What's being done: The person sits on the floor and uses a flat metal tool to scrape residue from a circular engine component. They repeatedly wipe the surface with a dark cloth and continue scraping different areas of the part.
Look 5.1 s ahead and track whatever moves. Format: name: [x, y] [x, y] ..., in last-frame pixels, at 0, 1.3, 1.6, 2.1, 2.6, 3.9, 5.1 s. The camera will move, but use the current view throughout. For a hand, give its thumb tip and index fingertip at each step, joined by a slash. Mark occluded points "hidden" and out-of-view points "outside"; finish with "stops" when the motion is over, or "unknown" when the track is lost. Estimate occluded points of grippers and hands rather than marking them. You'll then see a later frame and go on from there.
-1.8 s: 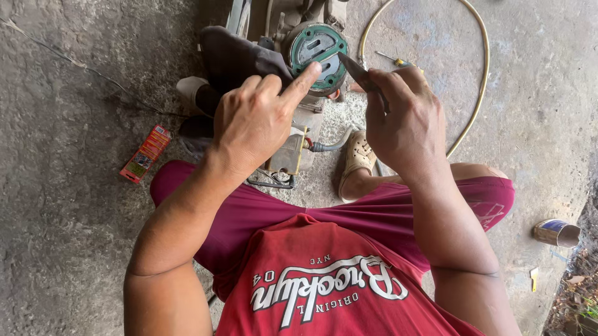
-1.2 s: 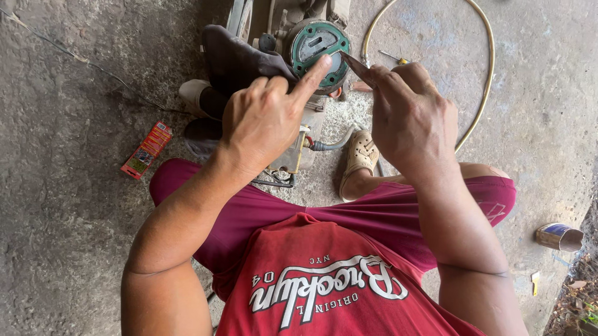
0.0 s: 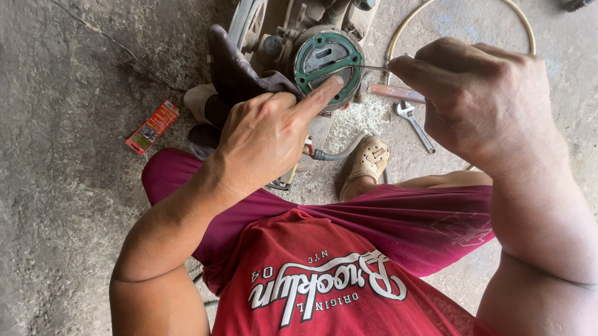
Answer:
flat metal scraper blade: [371, 67] [369, 78] [380, 68] [377, 61] [362, 57] [353, 54] [389, 54]
left hand: [294, 120]/[336, 74] [318, 95]/[329, 72] [302, 105]/[339, 70] [297, 102]/[340, 68] [322, 92]/[321, 55] [327, 102]/[315, 41] [338, 100]/[357, 55]
right hand: [437, 76]/[395, 63] [410, 96]/[386, 84] [431, 81]/[401, 72] [439, 59]/[404, 58] [416, 56]/[386, 51] [386, 51]/[369, 54] [439, 42]/[420, 44]

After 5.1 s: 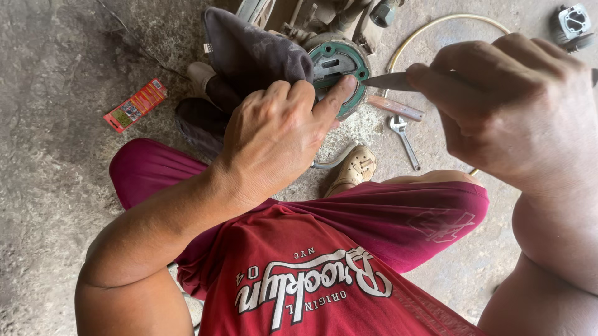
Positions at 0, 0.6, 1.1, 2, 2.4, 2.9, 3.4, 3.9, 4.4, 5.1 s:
flat metal scraper blade: [388, 81] [384, 78] [368, 80] [353, 81] [378, 83] [373, 100] [382, 102] [409, 105] [415, 107] [407, 121]
dark gray cloth: [254, 51] [254, 51] [254, 51] [254, 51] [254, 51] [254, 51] [254, 51] [254, 51] [256, 28] [250, 27]
left hand: [329, 118]/[355, 75] [318, 113]/[348, 84] [333, 112]/[337, 64] [327, 102]/[324, 81] [324, 106]/[344, 73] [337, 90]/[329, 98] [340, 90]/[336, 90] [343, 99]/[339, 104] [349, 79]/[350, 82] [323, 88]/[319, 87]
right hand: [440, 78]/[421, 77] [437, 77]/[414, 82] [421, 83]/[399, 82] [406, 81]/[379, 77] [423, 79]/[403, 80] [412, 123]/[395, 104] [404, 126]/[401, 106] [427, 129]/[428, 111] [430, 130]/[437, 113] [423, 145]/[430, 128]

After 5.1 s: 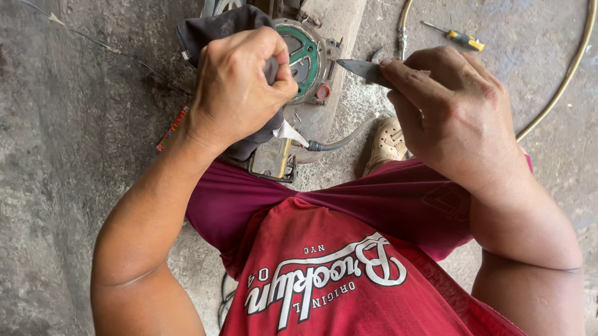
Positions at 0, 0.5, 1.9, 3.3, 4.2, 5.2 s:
flat metal scraper blade: [363, 70] [342, 99] [328, 17] [317, 15] [293, 31] [294, 35]
dark gray cloth: [222, 30] [208, 74] [229, 33] stops
left hand: [282, 64]/[272, 64] [196, 79]/[189, 84] [292, 42]/[289, 46] [279, 78]/[236, 11] [276, 73]/[241, 15] [272, 67]/[229, 13]
right hand: [392, 91]/[388, 69] [377, 114]/[367, 97] [365, 10]/outside outside [335, 25]/[315, 12] [342, 13]/[313, 17]

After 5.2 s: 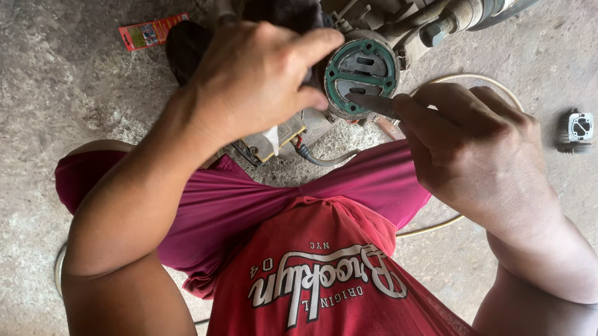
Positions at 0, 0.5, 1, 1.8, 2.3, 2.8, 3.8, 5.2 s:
flat metal scraper blade: [374, 103] [371, 103] [374, 109] [363, 113] [363, 112] [349, 112] [341, 108] [359, 91]
left hand: [330, 100]/[334, 38] [330, 109]/[340, 43] [332, 107]/[341, 42] [330, 104]/[339, 43] [330, 105]/[338, 44] [327, 102]/[329, 56] [327, 104]/[321, 63] [326, 107]/[333, 57]
right hand: [417, 119]/[398, 106] [410, 113]/[394, 103] [422, 120]/[396, 110] [392, 143]/[380, 116] [395, 131]/[384, 115] [374, 146]/[368, 116] [366, 137]/[371, 121] [398, 93]/[388, 82]

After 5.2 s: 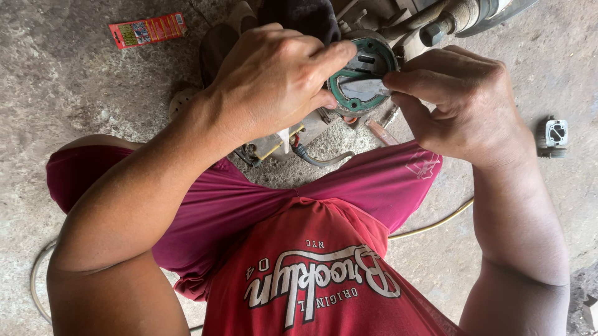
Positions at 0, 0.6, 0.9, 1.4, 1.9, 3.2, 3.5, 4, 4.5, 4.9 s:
flat metal scraper blade: [364, 89] [362, 82] [367, 92] [370, 90] [380, 95] [381, 96] [362, 102] [357, 104] [356, 95] [353, 107]
dark gray cloth: [301, 19] [301, 19] [301, 19] [301, 19] [301, 19] [304, 0] outside stops
left hand: [331, 104]/[340, 57] [330, 106]/[324, 79] [329, 107]/[323, 85] [328, 103]/[321, 103] [338, 95]/[332, 90] [324, 50]/[312, 48] [315, 81]/[317, 78] [319, 94]/[310, 99] [311, 68]/[306, 59] [317, 83]/[310, 87]
right hand: [400, 91]/[392, 80] [398, 82]/[390, 80] [401, 88]/[391, 84] [401, 91]/[391, 81] [416, 98]/[402, 89] [422, 100]/[407, 93] [398, 116]/[388, 101] [378, 122]/[373, 104] [386, 119]/[379, 98] [375, 133]/[370, 115]

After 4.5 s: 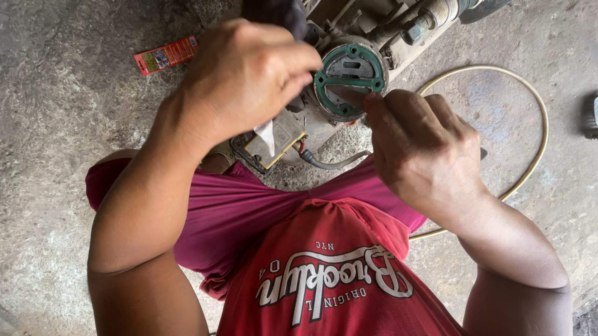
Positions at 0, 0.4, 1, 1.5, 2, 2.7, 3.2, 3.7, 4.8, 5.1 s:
flat metal scraper blade: [351, 97] [348, 109] [332, 118] [322, 112] [320, 111] [326, 111] [325, 109] [343, 94] [338, 98] [341, 100]
left hand: [308, 75]/[301, 68] [314, 89]/[308, 93] [313, 89]/[310, 88] [309, 91]/[305, 85] [308, 94]/[302, 86] [308, 93]/[308, 77] [309, 96]/[308, 82] [310, 97]/[310, 81] [314, 100]/[302, 99] [309, 95]/[301, 99]
right hand: [383, 118]/[373, 98] [372, 133]/[365, 115] [354, 168]/[347, 122] [333, 163]/[336, 123] [333, 165]/[334, 122] [344, 166]/[341, 123] [351, 159]/[347, 118] [380, 124]/[358, 102] [388, 122]/[360, 97] [386, 122]/[360, 98]

